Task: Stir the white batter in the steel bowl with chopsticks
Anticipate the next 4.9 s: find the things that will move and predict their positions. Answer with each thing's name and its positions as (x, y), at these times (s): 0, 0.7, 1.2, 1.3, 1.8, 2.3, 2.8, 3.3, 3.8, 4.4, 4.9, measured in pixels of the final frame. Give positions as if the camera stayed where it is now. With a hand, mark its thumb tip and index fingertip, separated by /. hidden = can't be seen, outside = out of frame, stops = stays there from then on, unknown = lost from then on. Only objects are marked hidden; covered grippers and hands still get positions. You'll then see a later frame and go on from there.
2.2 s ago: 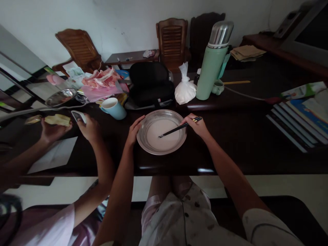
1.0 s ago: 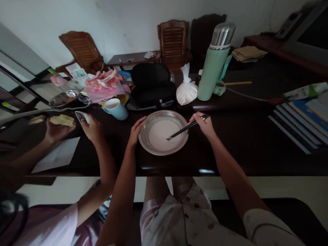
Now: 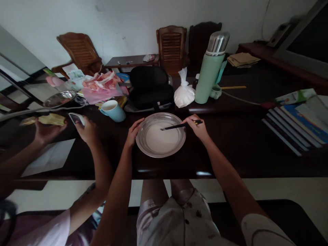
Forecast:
pair of black chopsticks: (182, 125) (186, 125) (183, 125) (187, 126) (184, 125) (181, 125) (177, 128) (176, 131) (178, 132) (178, 131) (183, 131)
right hand: (187, 119)/(183, 123) (192, 115)/(188, 121) (187, 119)/(183, 124) (192, 116)/(188, 123) (189, 118)/(186, 123) (185, 120)/(181, 125) (181, 123)/(178, 128) (181, 123)/(177, 128) (183, 121)/(180, 127) (183, 121)/(180, 127) (189, 118)/(186, 125)

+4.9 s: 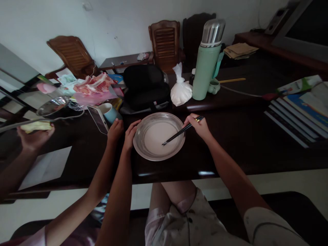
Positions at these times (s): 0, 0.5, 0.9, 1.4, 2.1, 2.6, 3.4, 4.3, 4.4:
pair of black chopsticks: (182, 131) (186, 127) (176, 128) (175, 133) (175, 131) (178, 133) (175, 128) (181, 131) (177, 133)
right hand: (187, 117)/(185, 124) (190, 114)/(187, 121) (180, 121)/(177, 127) (180, 122)/(177, 129) (179, 123)/(176, 129) (183, 120)/(181, 128) (180, 122)/(176, 127) (186, 117)/(184, 124) (181, 120)/(180, 128)

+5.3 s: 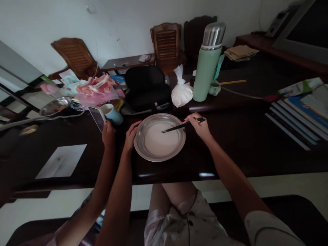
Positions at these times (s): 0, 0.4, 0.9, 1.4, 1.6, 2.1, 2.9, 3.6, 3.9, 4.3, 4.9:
pair of black chopsticks: (183, 126) (176, 130) (176, 130) (176, 131) (181, 126) (180, 126) (179, 131) (177, 129) (180, 131) (182, 128) (176, 133)
right hand: (187, 117)/(184, 122) (181, 122)/(178, 128) (181, 123)/(177, 128) (181, 122)/(178, 129) (186, 118)/(182, 124) (184, 119)/(181, 124) (184, 120)/(181, 127) (180, 123)/(177, 127) (183, 121)/(180, 125) (185, 119)/(181, 123) (181, 123)/(177, 125)

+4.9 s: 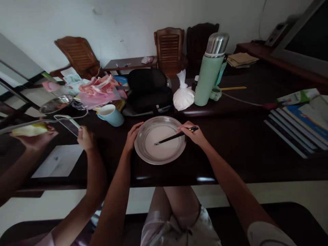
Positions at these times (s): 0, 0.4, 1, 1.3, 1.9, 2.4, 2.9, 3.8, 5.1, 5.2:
right hand: (183, 127)/(178, 129) (184, 125)/(180, 128) (183, 124)/(179, 126) (182, 122)/(178, 121) (181, 122)/(177, 123) (181, 123)/(177, 125) (181, 123)/(178, 124) (182, 122)/(178, 125) stops

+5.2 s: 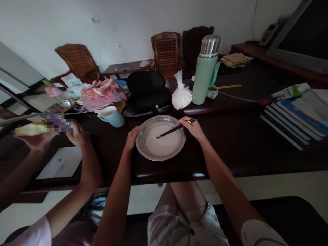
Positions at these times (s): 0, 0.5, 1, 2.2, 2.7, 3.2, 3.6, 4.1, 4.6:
right hand: (180, 120)/(178, 124) (182, 118)/(180, 122) (184, 117)/(181, 121) (181, 118)/(180, 122) (182, 118)/(180, 123) (184, 117)/(182, 121) (183, 117)/(180, 121) (185, 116)/(183, 121) (186, 116)/(183, 121)

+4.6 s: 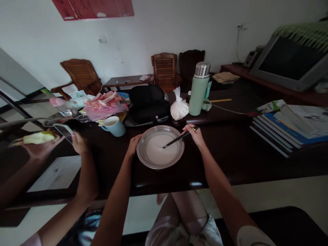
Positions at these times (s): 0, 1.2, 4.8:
left hand: (142, 135)/(145, 137) (136, 132)/(142, 130) (97, 133)/(117, 130)
right hand: (184, 126)/(182, 131) (180, 129)/(177, 133) (180, 129)/(176, 134)

